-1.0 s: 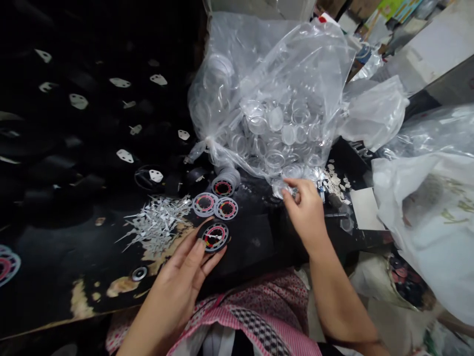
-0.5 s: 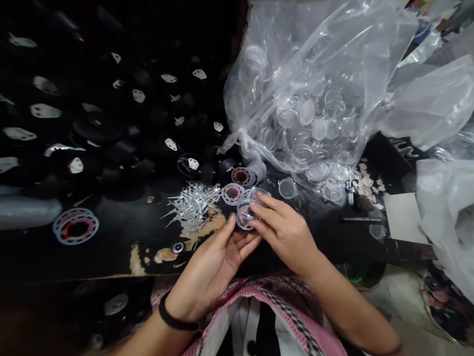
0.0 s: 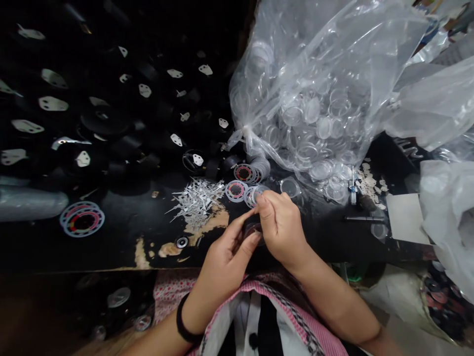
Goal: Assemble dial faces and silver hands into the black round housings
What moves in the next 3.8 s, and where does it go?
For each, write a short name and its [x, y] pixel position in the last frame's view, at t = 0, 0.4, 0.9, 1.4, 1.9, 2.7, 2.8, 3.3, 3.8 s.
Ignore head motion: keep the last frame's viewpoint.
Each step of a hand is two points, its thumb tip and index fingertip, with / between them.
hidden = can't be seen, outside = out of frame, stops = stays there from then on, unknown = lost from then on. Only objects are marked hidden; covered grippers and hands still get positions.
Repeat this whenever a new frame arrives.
black round housing with dial: [252, 227] [136, 303] hidden hidden hidden hidden hidden hidden hidden
black round housing: [176, 141] [176, 141] [174, 157] [143, 186] [213, 227] [212, 220] [206, 219] [220, 217] [225, 222]
red and grey dial face: [254, 196] [254, 196] [254, 196] [254, 196] [255, 196] [243, 206] [236, 210] [226, 218] [230, 224]
left hand: [258, 228]/[258, 206] [157, 295]/[157, 267] [195, 160]/[180, 143] [155, 187]/[141, 181] [202, 213]/[217, 212] [187, 212]/[215, 206] [183, 214]/[209, 205] [215, 219]/[221, 202] [225, 229]/[227, 210]
right hand: [257, 195]/[255, 216] [241, 206]/[238, 219] [253, 214]/[251, 218] [269, 194]/[272, 174] [252, 201]/[259, 186] [252, 196]/[241, 188] [240, 206]/[233, 193] [229, 210]/[234, 210] [230, 219]/[243, 217]

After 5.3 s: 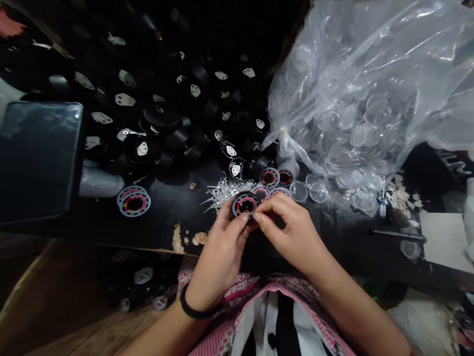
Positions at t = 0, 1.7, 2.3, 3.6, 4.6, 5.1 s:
black round housing: [245, 206] [268, 226] [283, 230] [281, 229] [272, 220] [274, 228]
red and grey dial face: [245, 207] [269, 226] [283, 230] [281, 228] [273, 220] [275, 229]
thin metal rod tool: [398, 235] [405, 234] hidden [354, 218] [375, 218] [375, 218]
silver pointer hand: [251, 214] [267, 224] [282, 228] [280, 228] [277, 229] [275, 230]
left hand: [246, 209]/[240, 196] [259, 220]/[270, 218] [283, 224]/[285, 225] [272, 225]/[279, 223] [270, 218]/[270, 212] [274, 223]/[268, 213]
right hand: [257, 214]/[257, 221] [440, 231]/[434, 222] [304, 231]/[296, 249] [381, 215]/[385, 220] [278, 219]/[275, 223] [297, 196]/[302, 181]

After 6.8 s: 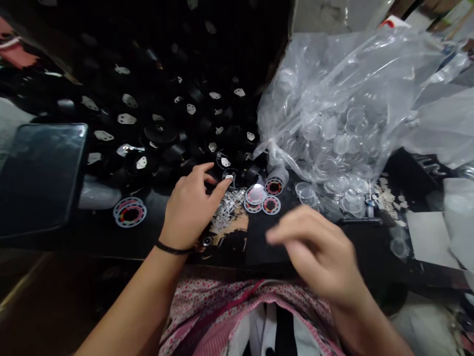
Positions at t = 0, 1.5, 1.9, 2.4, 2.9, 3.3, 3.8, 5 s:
black round housing: [228, 179] [253, 214] [255, 219] [254, 217] [232, 207] [251, 214] [255, 219] [201, 223]
red and grey dial face: [271, 205] [257, 217] [259, 221] [259, 218] [263, 210] [256, 216] [258, 222] [203, 223]
left hand: [229, 179]/[215, 163] [247, 215]/[251, 204] [248, 219]/[252, 208] [250, 216]/[252, 206] [226, 204]/[235, 197] [242, 219]/[247, 207] [244, 220]/[250, 209] [201, 219]/[204, 214]

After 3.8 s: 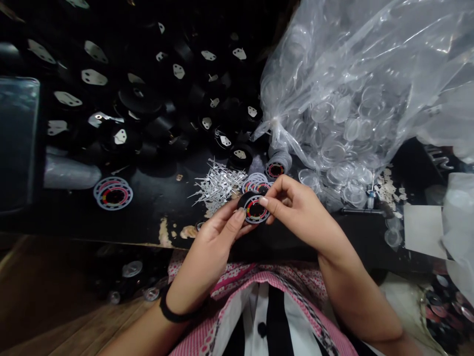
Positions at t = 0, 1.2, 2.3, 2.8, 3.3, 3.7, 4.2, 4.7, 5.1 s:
black round housing: [253, 208] [193, 209] [236, 197] [240, 202] [235, 212] [217, 199] [246, 213] [266, 212] [276, 215]
red and grey dial face: [256, 210] [196, 209] [238, 200] [243, 205] [238, 215] [215, 200] [241, 214] [263, 212] [274, 216]
thin metal rod tool: [361, 211] [361, 211] [361, 211] [361, 211] [361, 211] [361, 211] [398, 212] [333, 212] hidden
silver pointer hand: hidden hidden [238, 205] [243, 210] [240, 218] [217, 201] [247, 215] [266, 213] [275, 213]
left hand: [242, 209]/[249, 197] [194, 205]/[196, 200] [240, 201]/[233, 192] [243, 210]/[238, 198] [239, 220]/[238, 207] [221, 199]/[229, 197] [249, 209]/[244, 209] [266, 211]/[266, 206] [275, 211]/[278, 212]
right hand: [258, 198]/[269, 201] [223, 195]/[230, 193] [245, 204]/[245, 213] [250, 209]/[253, 220] [248, 217]/[254, 230] [254, 218]/[261, 206] [418, 212]/[406, 200] [358, 210]/[362, 209] [299, 215]/[293, 232]

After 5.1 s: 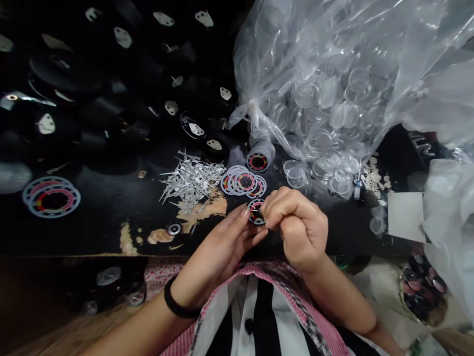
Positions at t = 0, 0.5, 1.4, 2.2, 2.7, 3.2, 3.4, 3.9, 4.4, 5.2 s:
black round housing: [258, 212] [255, 214] [250, 212] [244, 206] [247, 202] [237, 205] [251, 212] [200, 228] hidden hidden
black round housing: [214, 146] [214, 146] [214, 146] [214, 146] [214, 146] [214, 146] [214, 146] [214, 146] [201, 183] [210, 201]
red and grey dial face: [258, 212] [256, 214] [252, 215] [247, 209] [248, 201] [237, 204] hidden hidden hidden hidden
red and grey dial face: [247, 182] [247, 182] [247, 182] [247, 182] [247, 182] [247, 182] [247, 182] hidden hidden [247, 196]
clear plastic cover: [296, 177] [296, 177] [296, 177] [296, 177] [283, 170] [240, 202] [252, 216] [202, 233] hidden hidden
silver pointer hand: [256, 210] [255, 212] [251, 217] [247, 209] [247, 201] hidden hidden hidden hidden hidden
left hand: [256, 207]/[260, 208] [258, 208]/[258, 205] [242, 219]/[241, 195] [236, 208]/[234, 195] [238, 199]/[247, 195] [241, 201]/[242, 192] [256, 215]/[252, 191] [211, 236]/[208, 215] [103, 243]/[132, 213] [191, 193]/[212, 187]
right hand: [279, 212]/[271, 232] [298, 259]/[286, 267] unknown

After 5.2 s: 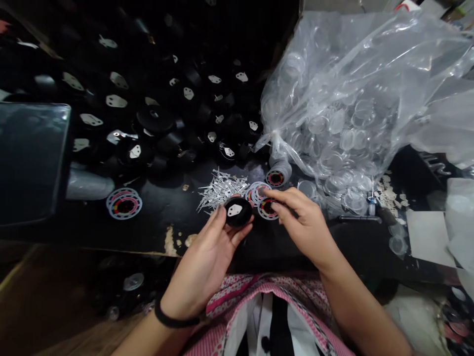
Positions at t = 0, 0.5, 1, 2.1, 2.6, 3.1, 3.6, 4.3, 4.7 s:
black round housing: [237, 212] [251, 218] [248, 233] [221, 217] [248, 213] [247, 219] [241, 218] [284, 227] [283, 226]
red and grey dial face: [269, 208] [257, 221] [249, 235] [219, 217] [249, 215] [250, 221] [243, 220] [284, 227] [283, 226]
thin metal rod tool: [360, 219] [360, 219] [360, 219] [360, 219] [360, 219] [360, 219] [360, 219] [338, 233] [322, 243]
silver pointer hand: hidden hidden hidden hidden [251, 219] [251, 226] [244, 221] [284, 225] [283, 225]
left hand: [225, 204]/[240, 200] [249, 219]/[250, 203] [251, 234]/[251, 219] [222, 217]/[230, 210] [252, 215]/[251, 201] [254, 223]/[250, 210] [245, 216]/[245, 206] [283, 221]/[288, 222] [278, 220]/[283, 223]
right hand: [272, 204]/[257, 192] [261, 212]/[261, 211] [257, 226]/[255, 220] [248, 220]/[251, 220] [257, 218]/[258, 225] [258, 224]/[264, 237] [279, 225]/[299, 242] [313, 226]/[300, 236] [301, 235]/[308, 262]

